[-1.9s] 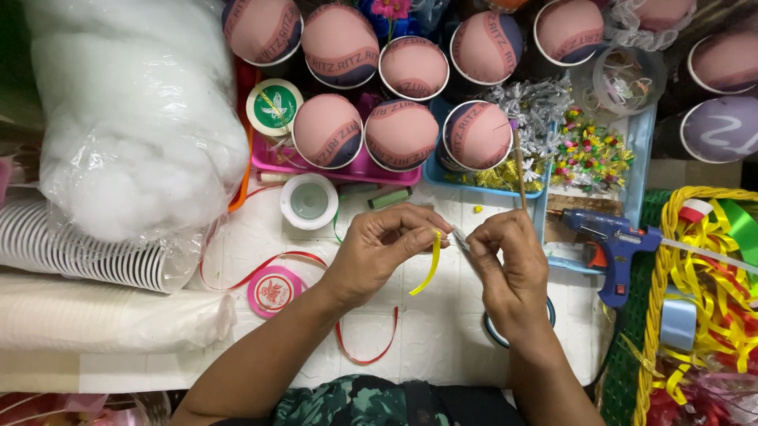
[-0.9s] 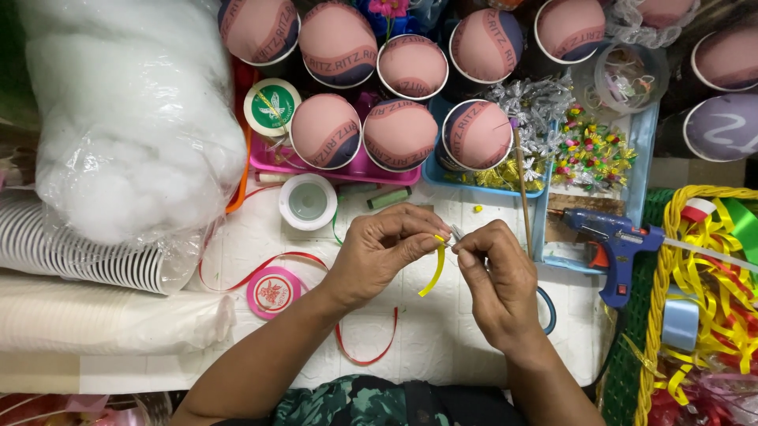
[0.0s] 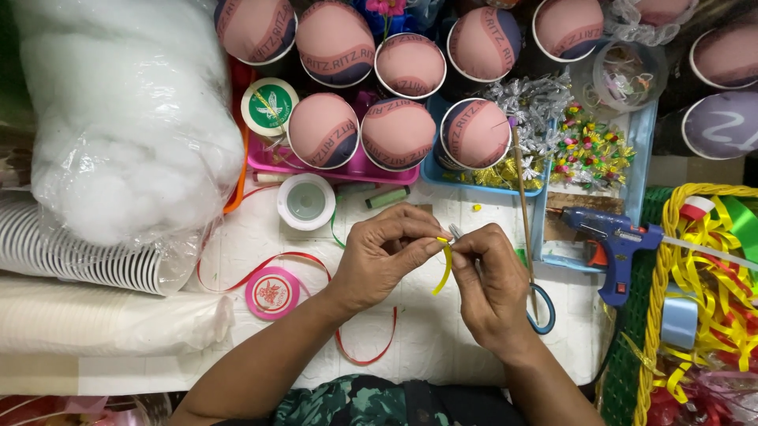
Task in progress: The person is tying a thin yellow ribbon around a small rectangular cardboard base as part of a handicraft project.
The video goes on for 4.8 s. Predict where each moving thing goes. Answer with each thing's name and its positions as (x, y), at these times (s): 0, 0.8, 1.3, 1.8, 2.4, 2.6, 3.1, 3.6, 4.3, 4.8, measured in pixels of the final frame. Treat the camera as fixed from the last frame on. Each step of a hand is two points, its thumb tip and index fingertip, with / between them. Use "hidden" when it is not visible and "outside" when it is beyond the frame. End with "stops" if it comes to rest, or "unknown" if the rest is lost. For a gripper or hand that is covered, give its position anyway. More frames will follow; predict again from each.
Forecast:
thin yellow ribbon: (448, 260) (442, 262) (419, 245) (414, 232) (412, 232) (412, 233) (413, 233) (412, 232) (414, 233) (413, 245)
left hand: (440, 244)/(444, 233) (437, 248)/(442, 238) (418, 236)/(425, 231) (408, 231)/(413, 233) (406, 233)/(408, 240) (405, 233)/(406, 242) (407, 235)/(410, 239) (409, 233)/(405, 242) (409, 231)/(408, 240) (408, 229)/(414, 234)
right hand: (463, 250)/(454, 250) (456, 248)/(450, 254) (427, 237)/(426, 242) (417, 235)/(416, 238) (415, 237)/(416, 239) (415, 237)/(416, 239) (417, 236)/(415, 239) stops

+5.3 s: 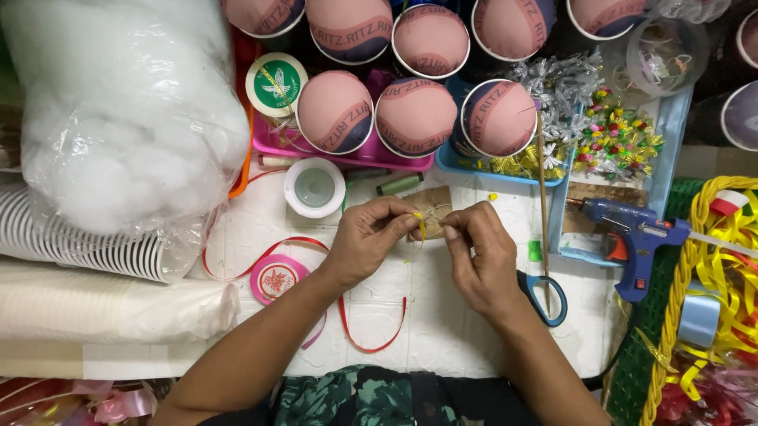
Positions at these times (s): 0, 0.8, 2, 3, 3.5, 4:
left hand: (415, 217)/(422, 217) (419, 222)/(424, 219) (420, 221)/(424, 223) (425, 223)/(412, 242) (422, 220)/(421, 219) (420, 219)/(423, 214)
right hand: (454, 224)/(444, 225) (441, 227)/(434, 231) (429, 222)/(423, 226) stops

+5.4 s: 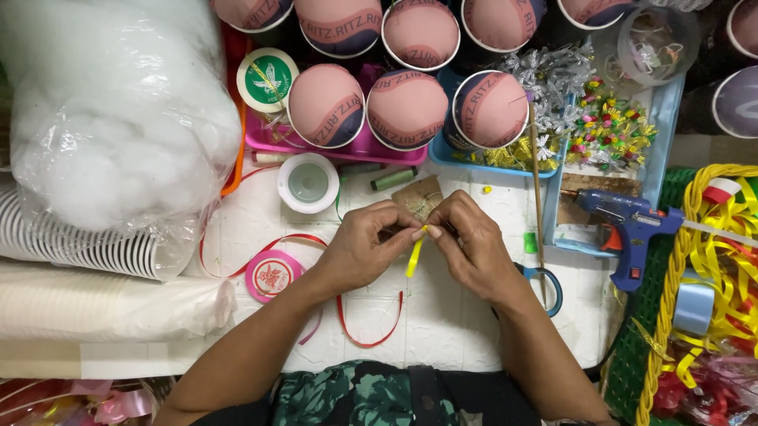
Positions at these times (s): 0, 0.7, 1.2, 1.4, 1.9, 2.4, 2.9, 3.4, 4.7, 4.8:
needle with pale thread: hidden hidden hidden hidden hidden hidden (427, 198) (427, 227) (422, 231) (422, 231)
left hand: (418, 233)/(420, 231) (418, 229)/(418, 237) (417, 226)/(422, 237) (416, 224)/(421, 233) (419, 222)/(424, 232) (418, 224)/(418, 239) (406, 213)/(411, 228) (412, 221)/(417, 235) stops
right hand: (430, 224)/(430, 229) (430, 224)/(426, 227) (431, 227)/(426, 237) (430, 227)/(422, 239) (427, 229)/(422, 220) (429, 226)/(424, 234) (449, 226)/(440, 187) (441, 231)/(432, 232) (439, 230)/(424, 236) (439, 231)/(423, 236)

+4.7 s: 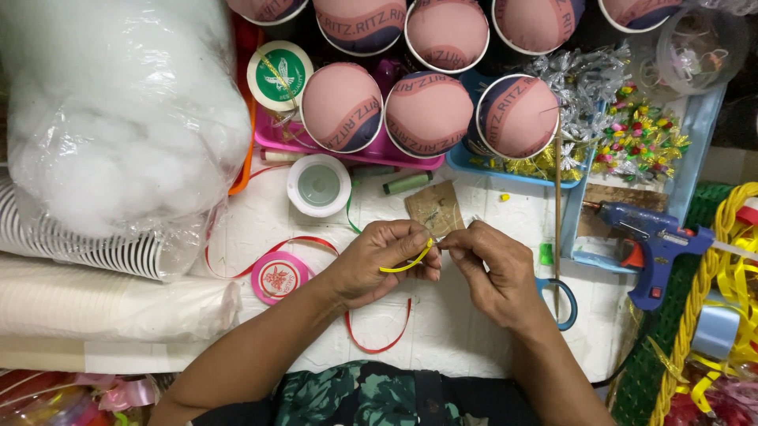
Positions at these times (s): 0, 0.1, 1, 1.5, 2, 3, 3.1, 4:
thin yellow ribbon: (415, 260) (414, 260) (414, 259) (414, 256) (413, 262) (412, 256) (413, 257) (487, 174)
needle with pale thread: (438, 243) (438, 243) (438, 239) (437, 236) (439, 241) (438, 239) (438, 239) (527, 142)
left hand: (426, 233)/(433, 250) (426, 234)/(432, 250) (427, 233)/(435, 252) (427, 230)/(434, 247) (430, 235)/(437, 251) (426, 229)/(431, 242) (427, 229)/(431, 242) (510, 129)/(517, 155)
right hand: (456, 242)/(440, 248) (456, 243)/(439, 248) (453, 242)/(438, 248) (448, 238)/(439, 240) (450, 240)/(442, 249) (450, 236)/(442, 244) (451, 234)/(443, 244) (541, 138)/(531, 154)

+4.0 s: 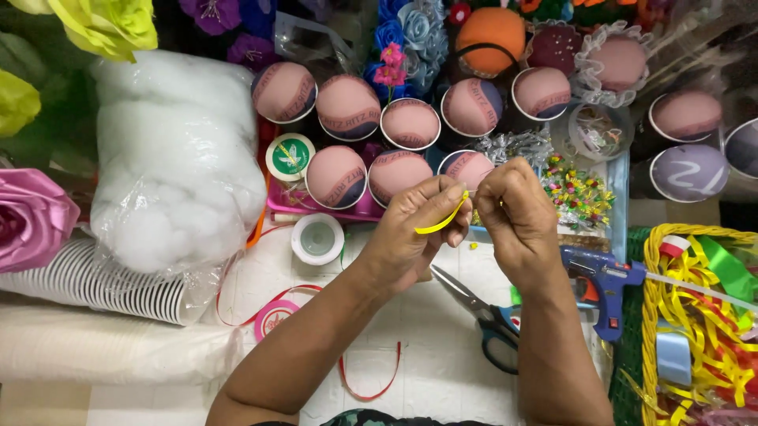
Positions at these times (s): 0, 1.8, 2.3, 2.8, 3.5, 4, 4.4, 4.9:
thin yellow ribbon: (447, 220) (445, 215) (435, 210) (452, 229) (468, 251) (476, 255) (469, 252) (476, 248)
needle with pale thread: (473, 195) (606, 245) hidden hidden hidden hidden hidden hidden
left hand: (459, 187)/(467, 205) (449, 187)/(451, 205) (435, 179)/(442, 191) (454, 199)/(469, 212) (479, 226)/(476, 235) (485, 235)/(485, 242) (471, 230)/(481, 235) (469, 225)/(481, 229)
right hand: (482, 192)/(477, 204) outside/(726, 299) unknown

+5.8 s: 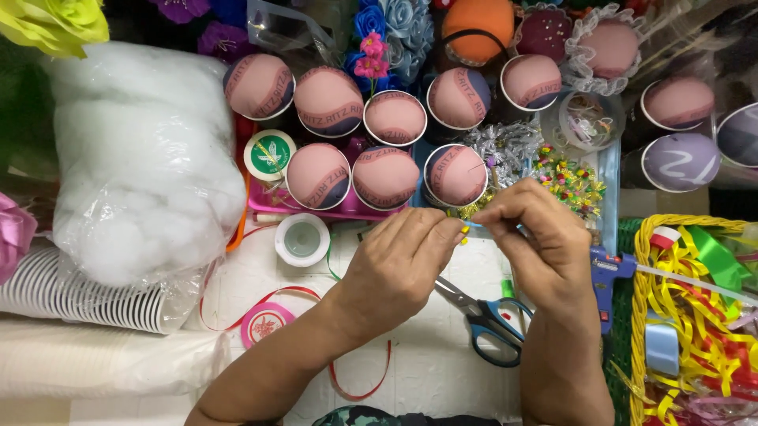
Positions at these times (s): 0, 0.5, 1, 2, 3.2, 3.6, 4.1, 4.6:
thin yellow ribbon: (464, 231) (454, 247) (435, 235) (444, 236) stops
needle with pale thread: (474, 221) (467, 211) (471, 215) (482, 217) (464, 221) (464, 221) (466, 219) (456, 206)
left hand: (459, 226)/(464, 224) (455, 222)/(465, 226) (437, 210)/(453, 229) (443, 213)/(458, 224) (448, 214)/(458, 232) (450, 218)/(461, 235) (451, 218)/(462, 232) (454, 211)/(464, 219)
right hand: (489, 218)/(476, 217) (478, 221)/(466, 218) (499, 222)/(516, 163) (510, 218)/(494, 219) (477, 223)/(462, 223) (477, 223)/(463, 224) (476, 218)/(468, 214) (463, 217)/(455, 208)

